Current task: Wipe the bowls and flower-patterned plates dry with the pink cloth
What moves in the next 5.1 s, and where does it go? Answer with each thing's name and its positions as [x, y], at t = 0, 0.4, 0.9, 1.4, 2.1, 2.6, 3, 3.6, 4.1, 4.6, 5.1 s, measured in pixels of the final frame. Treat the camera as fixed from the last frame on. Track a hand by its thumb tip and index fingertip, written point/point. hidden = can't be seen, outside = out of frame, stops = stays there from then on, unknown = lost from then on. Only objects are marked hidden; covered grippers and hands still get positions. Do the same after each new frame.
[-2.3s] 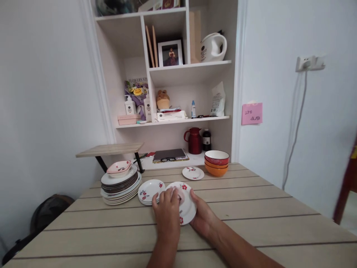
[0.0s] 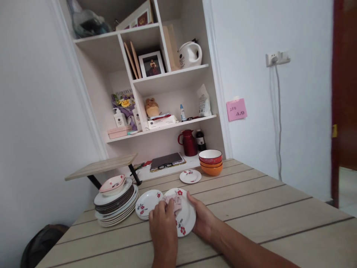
small white plate with red flowers: [178, 212] [175, 218] [180, 208] [183, 205] [182, 210] [177, 216] [179, 214] [180, 212] [181, 210] [188, 198] [197, 187]
pink cloth: [172, 203] [179, 207] [189, 212] [183, 211] [180, 206] [170, 205] [187, 211] [193, 216] [183, 215] [188, 211] [184, 221]
left hand: [167, 212]/[173, 200] [174, 212]/[180, 199] [180, 218]/[188, 204] [173, 217]/[180, 204] [176, 218]/[181, 208] [165, 211]/[167, 202] [181, 219]/[187, 206] [187, 223]/[196, 213] [169, 215]/[173, 210] [174, 210]/[171, 194] [169, 216]/[167, 194]
right hand: [184, 192]/[172, 198] [182, 194]/[170, 204] [189, 188]/[176, 197] [191, 188]/[177, 195] [190, 188]/[175, 198] [185, 192]/[171, 200] [185, 191]/[177, 201] unknown

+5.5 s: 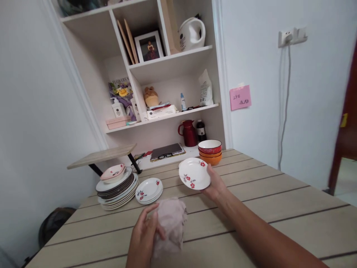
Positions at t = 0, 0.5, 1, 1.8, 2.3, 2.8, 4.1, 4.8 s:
small white plate with red flowers: [195, 173] [194, 176] [194, 176] [193, 177] [191, 178] [191, 179] [187, 184] [186, 186]
pink cloth: [170, 225] [169, 225] [170, 224] [164, 228] [162, 226] [168, 237] [188, 192] [188, 195]
left hand: [156, 210]/[157, 205] [155, 213]/[164, 205] [163, 209]/[166, 202] [156, 225]/[157, 238] [151, 224]/[156, 207] [152, 240]/[158, 232] [178, 195]/[183, 191] [180, 196]/[185, 191]
right hand: [206, 163]/[196, 162] [204, 165]/[194, 165] [203, 164]/[194, 164] [197, 168]/[193, 165] [194, 170]/[191, 166] [193, 170]/[190, 166] [191, 170]/[182, 174] [190, 171]/[182, 176]

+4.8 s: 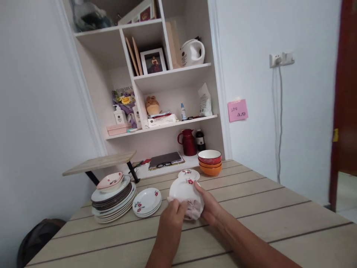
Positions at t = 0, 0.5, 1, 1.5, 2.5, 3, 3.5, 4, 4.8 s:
small white plate with red flowers: [186, 198] [184, 205] [180, 211] [181, 211] [184, 202] [181, 208] [179, 211] [183, 202] [187, 197]
pink cloth: [189, 208] [178, 204] [181, 204] [185, 207] [185, 202] [175, 199] [180, 200] [194, 209] [187, 210]
left hand: [181, 209]/[186, 204] [171, 204]/[176, 200] [174, 202]/[179, 198] [175, 206]/[180, 201] [174, 207]/[180, 201] [162, 206]/[168, 197] [169, 205]/[173, 198] [183, 211]/[191, 204] [186, 217]/[191, 200]
right hand: [191, 182]/[182, 188] [189, 185]/[176, 192] [184, 188]/[173, 195] [185, 188]/[175, 197] [191, 184]/[180, 190] [186, 188]/[176, 195] [183, 190]/[175, 199] [189, 184]/[181, 193] [194, 182]/[183, 185]

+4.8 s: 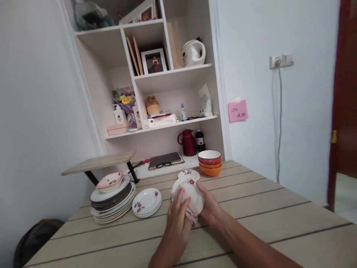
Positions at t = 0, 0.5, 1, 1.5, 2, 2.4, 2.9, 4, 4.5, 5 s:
small white plate with red flowers: [187, 197] [188, 196] [184, 199] [185, 197] [183, 202] [182, 205] [178, 214] [179, 206] [184, 202] [179, 213]
pink cloth: [187, 211] [186, 209] [175, 204] [187, 206] [190, 210] [172, 199] [175, 199] [192, 212] [185, 206] [172, 205]
left hand: [186, 218]/[191, 200] [179, 218]/[190, 202] [174, 205]/[173, 193] [184, 217]/[186, 199] [180, 222]/[191, 202] [167, 209]/[172, 194] [169, 207]/[174, 192] [186, 216]/[193, 205] [181, 212]/[185, 201] [168, 202]/[169, 194]
right hand: [194, 182]/[183, 186] [195, 180]/[183, 183] [190, 183]/[180, 184] [191, 181]/[184, 184] [188, 185]/[184, 188] [186, 187]/[176, 191] [181, 192]/[172, 198] [186, 187]/[181, 199] [191, 184]/[180, 192] [182, 191]/[175, 194]

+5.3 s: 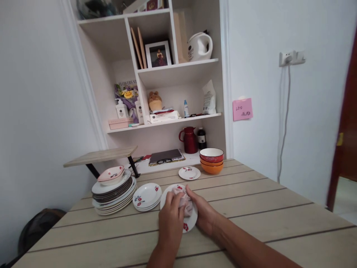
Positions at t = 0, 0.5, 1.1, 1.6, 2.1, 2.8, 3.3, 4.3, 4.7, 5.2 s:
small white plate with red flowers: [178, 208] [189, 193] [182, 208] [178, 211] [185, 198] [181, 204] [181, 205] [183, 202] [179, 211] [176, 212]
pink cloth: [183, 201] [171, 200] [162, 194] [180, 196] [181, 198] [171, 196] [174, 198] [202, 221] [180, 206] [187, 212]
left hand: [178, 205]/[184, 194] [169, 203]/[174, 196] [159, 199]/[162, 191] [178, 206]/[188, 198] [179, 206]/[180, 191] [168, 200]/[168, 190] [170, 198]/[171, 190] [194, 213]/[199, 217] [165, 201]/[171, 200] [176, 202]/[182, 204]
right hand: [184, 186]/[176, 194] [197, 175]/[185, 178] [186, 185]/[176, 193] [185, 185]/[175, 194] [191, 178]/[179, 184] [188, 183]/[175, 189] [185, 184]/[176, 192] [186, 186]/[182, 195] [181, 190]/[177, 193] [180, 193]/[178, 196]

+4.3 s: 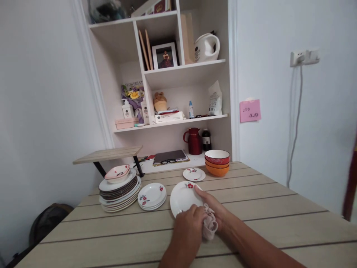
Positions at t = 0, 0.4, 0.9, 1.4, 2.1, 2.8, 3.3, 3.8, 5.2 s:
small white plate with red flowers: [188, 203] [185, 211] [182, 212] [189, 202] [195, 196] [198, 191] [199, 193] [199, 188] [191, 193]
pink cloth: [208, 223] [185, 207] [192, 213] [173, 199] [170, 192] [186, 214] [171, 200] hidden [182, 217]
left hand: [199, 215]/[204, 219] [170, 201]/[176, 200] [181, 202]/[187, 204] [158, 195]/[159, 190] [173, 199]/[167, 186] [181, 194]/[187, 197] [167, 188]/[169, 189] unknown
right hand: [191, 186]/[187, 196] [186, 191]/[182, 194] [185, 193]/[183, 197] [191, 186]/[186, 185] [195, 183]/[190, 183] [200, 181]/[197, 180] [199, 181]/[195, 180] [201, 179]/[198, 177] [194, 182]/[193, 178]

